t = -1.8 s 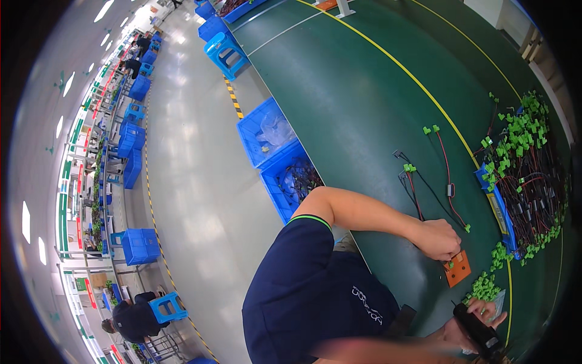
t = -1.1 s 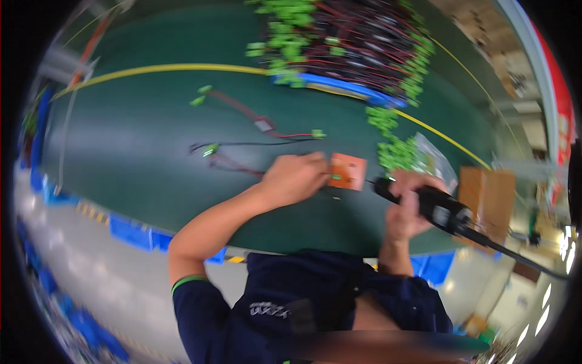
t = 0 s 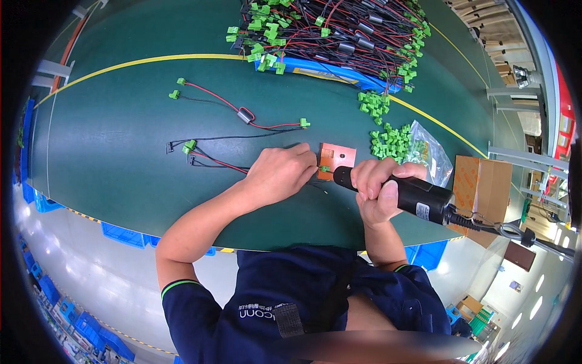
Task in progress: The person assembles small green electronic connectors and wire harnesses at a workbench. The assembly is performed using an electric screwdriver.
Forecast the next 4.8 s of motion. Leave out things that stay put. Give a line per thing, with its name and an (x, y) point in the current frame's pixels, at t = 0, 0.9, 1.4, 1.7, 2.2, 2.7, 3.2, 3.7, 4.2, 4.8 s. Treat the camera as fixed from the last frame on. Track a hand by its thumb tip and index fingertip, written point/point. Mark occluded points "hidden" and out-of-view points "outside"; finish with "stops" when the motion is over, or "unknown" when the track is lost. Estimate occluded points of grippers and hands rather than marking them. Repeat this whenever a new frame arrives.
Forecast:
black electric screwdriver: (402, 192) (299, 257) (312, 285) (309, 274) (321, 262) (352, 273) (392, 209) (398, 201) (271, 201) (271, 201)
red and black wire harness: (245, 171) (224, 183) (225, 182) (224, 181) (225, 181) (210, 172) (206, 144) (211, 133) (227, 111) (227, 111)
left hand: (312, 169)/(306, 166) (297, 177)/(292, 174) (298, 176)/(292, 174) (296, 176)/(290, 173) (295, 175)/(290, 172) (272, 171)/(270, 162) (209, 172)/(208, 134) (216, 140)/(220, 118) (275, 186)/(279, 174) (206, 193)/(202, 191)
right hand: (388, 189)/(402, 172) (345, 194)/(366, 182) (362, 198)/(385, 181) (356, 193)/(379, 177) (334, 186)/(360, 174) (364, 205)/(353, 147) (359, 190)/(346, 148) (370, 167)/(357, 147) (362, 104)/(364, 94) (426, 151)/(431, 146)

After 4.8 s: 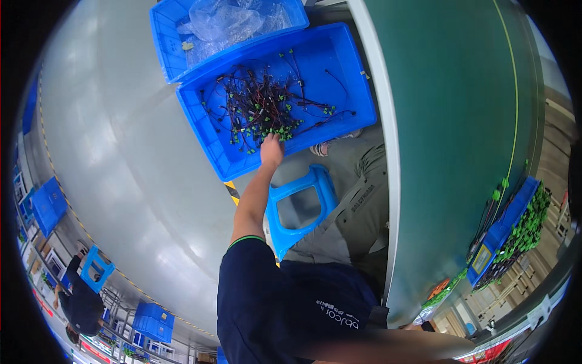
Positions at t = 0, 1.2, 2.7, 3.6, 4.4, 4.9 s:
red and black wire harness: (468, 270) (468, 270) (468, 270) (468, 270) (457, 283) (460, 292)
red and black wire harness: (475, 308) (475, 308) (475, 308) (475, 308) (466, 284) (466, 280)
red and black wire harness: hidden hidden (202, 114) (561, 216) (403, 249) (415, 253)
red and black wire harness: hidden hidden (204, 120) (557, 177) (428, 227) (439, 244)
red and black wire harness: hidden hidden (206, 127) (547, 297) (464, 289) (472, 291)
left hand: (281, 143)/(280, 137) (319, 128)/(319, 122) (224, 110)/(221, 111) unknown
right hand: (429, 314)/(430, 312) (441, 266)/(441, 269) (401, 239)/(411, 263) (379, 297)/(382, 292) (446, 267)/(450, 264) (427, 261)/(433, 255)

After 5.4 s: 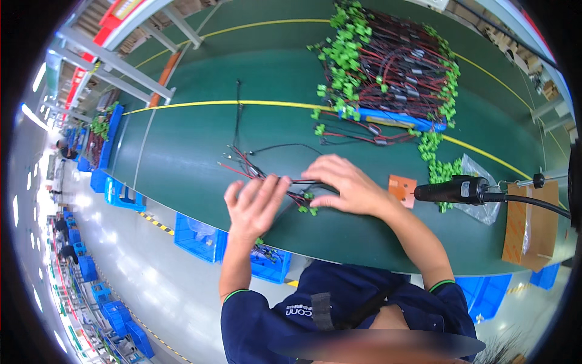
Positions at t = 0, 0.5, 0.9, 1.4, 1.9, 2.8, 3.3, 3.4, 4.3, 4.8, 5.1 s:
red and black wire harness: (277, 187) (284, 173) (272, 186) (249, 168) (211, 123) (240, 137) (192, 147) (189, 147) (255, 183) (223, 172) (255, 226)
red and black wire harness: (261, 176) (274, 184) (287, 192) (294, 188) (294, 188) (285, 182) (294, 150) (299, 148) (253, 138) (262, 138) (324, 174)
left hand: (273, 191)/(282, 177) (264, 160)/(238, 143) (269, 155)/(249, 124) (194, 128)/(219, 104) (140, 76)/(178, 70) (179, 88)/(220, 91) (111, 119)/(150, 109) (101, 123)/(142, 109) (273, 172)/(277, 157) (243, 165)/(238, 164) (297, 219)/(284, 208)
right hand: (313, 197)/(307, 173) (312, 186)/(304, 175) (321, 198)/(313, 190) (369, 165)/(366, 157) (301, 206)/(298, 201) (291, 161)/(299, 142) (291, 120)/(290, 113) (292, 120)/(286, 108) (253, 115)/(244, 116) (296, 133)/(284, 131) (339, 184)/(329, 167)

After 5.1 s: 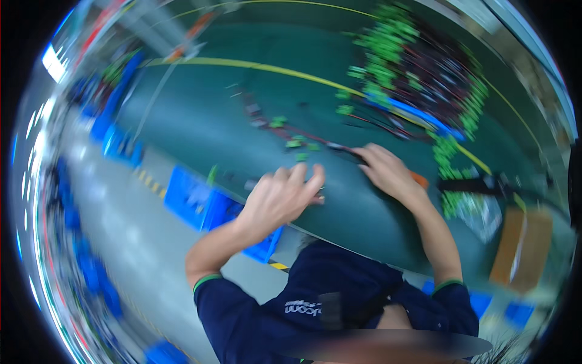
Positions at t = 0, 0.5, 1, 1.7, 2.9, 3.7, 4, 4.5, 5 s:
red and black wire harness: (273, 189) (348, 203) (344, 197) (337, 181) (361, 185) (358, 185) stops
red and black wire harness: (356, 155) (333, 145) stops
small green connector: hidden hidden hidden hidden (417, 198) (416, 198) (411, 192) (409, 193) (405, 196)
left hand: (319, 193)/(310, 177) (383, 233)/(378, 223) (375, 230)/(381, 218) (373, 203)/(383, 196) (389, 199)/(388, 196) (393, 196)/(395, 190) (392, 194)/(393, 191) stops
right hand: (364, 171)/(360, 151) (433, 181)/(444, 170) (436, 178)/(444, 173) (451, 180)/(458, 172) (403, 200)/(406, 195) (404, 199)/(407, 193) (407, 198)/(408, 189) (405, 201)/(408, 189) (402, 205)/(406, 195)

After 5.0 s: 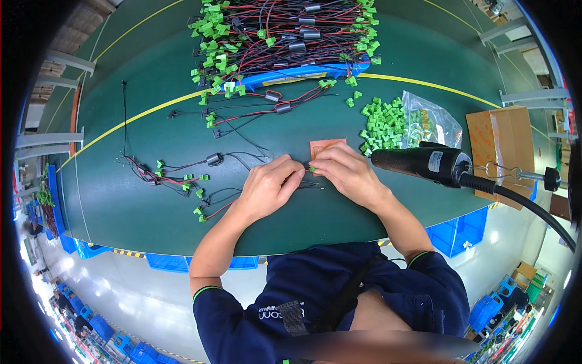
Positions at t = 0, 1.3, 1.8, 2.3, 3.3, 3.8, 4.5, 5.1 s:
black electric screwdriver: (423, 164) (384, 166) (363, 164) (359, 166) (354, 164) (402, 161) (428, 133) (426, 131)
red and black wire harness: (255, 191) (257, 186) (256, 185) (256, 184) (256, 184) (249, 190) (235, 114) (253, 110)
red and black wire harness: (215, 159) (215, 159) (215, 159) (215, 159) (215, 159) (215, 159) (215, 159) (193, 170)
small green connector: (313, 169) (319, 163) (319, 163) (319, 163) (319, 163) (319, 163) (304, 91) hidden
left hand: (300, 173)/(299, 171) (308, 168)/(303, 168) (310, 168)/(307, 167) (310, 167)/(307, 167) (311, 167)/(306, 167) (279, 206)/(268, 183) (247, 119)/(244, 104) (226, 176)/(229, 166)
right hand: (319, 174)/(315, 165) (358, 166)/(381, 136) (348, 160)/(366, 143) (337, 166)/(361, 149) (332, 162)/(354, 146) (388, 157)/(407, 136) (435, 157)/(398, 103) (371, 132)/(382, 105)

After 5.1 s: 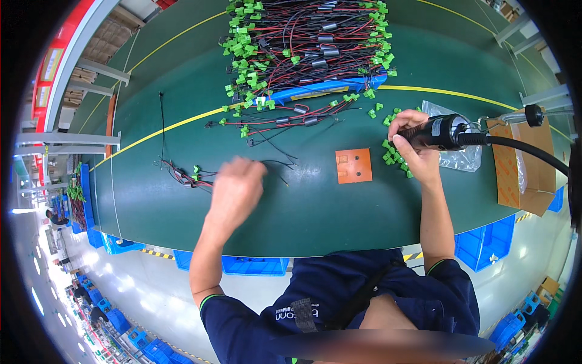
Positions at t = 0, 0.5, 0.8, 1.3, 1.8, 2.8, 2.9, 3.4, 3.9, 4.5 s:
black electric screwdriver: (435, 134) (421, 182) (421, 182) (421, 182) (421, 182) (421, 182) (421, 182) (421, 182) (423, 166) (383, 166)
red and black wire harness: (227, 174) (260, 176) (284, 182) (290, 176) (288, 178) (285, 180) (284, 180) (287, 178) stops
small green connector: hidden (373, 114) (371, 125) (382, 113) (394, 217) (338, 172) (337, 174) (341, 174) stops
left hand: (257, 180)/(261, 171) (285, 184)/(289, 177) (322, 181)/(321, 177) (327, 178)/(326, 174) (326, 176)/(325, 173) (323, 179)/(322, 175) (324, 179)/(322, 175) (331, 178)/(328, 177) stops
right hand: (391, 140)/(399, 114) (381, 116)/(382, 108) (372, 129)/(374, 119) (381, 115)/(382, 108) (390, 207)/(400, 199) (342, 179)/(340, 168) (341, 180)/(340, 169) (347, 180)/(346, 170) (402, 165)/(432, 139) (367, 165)/(382, 147)

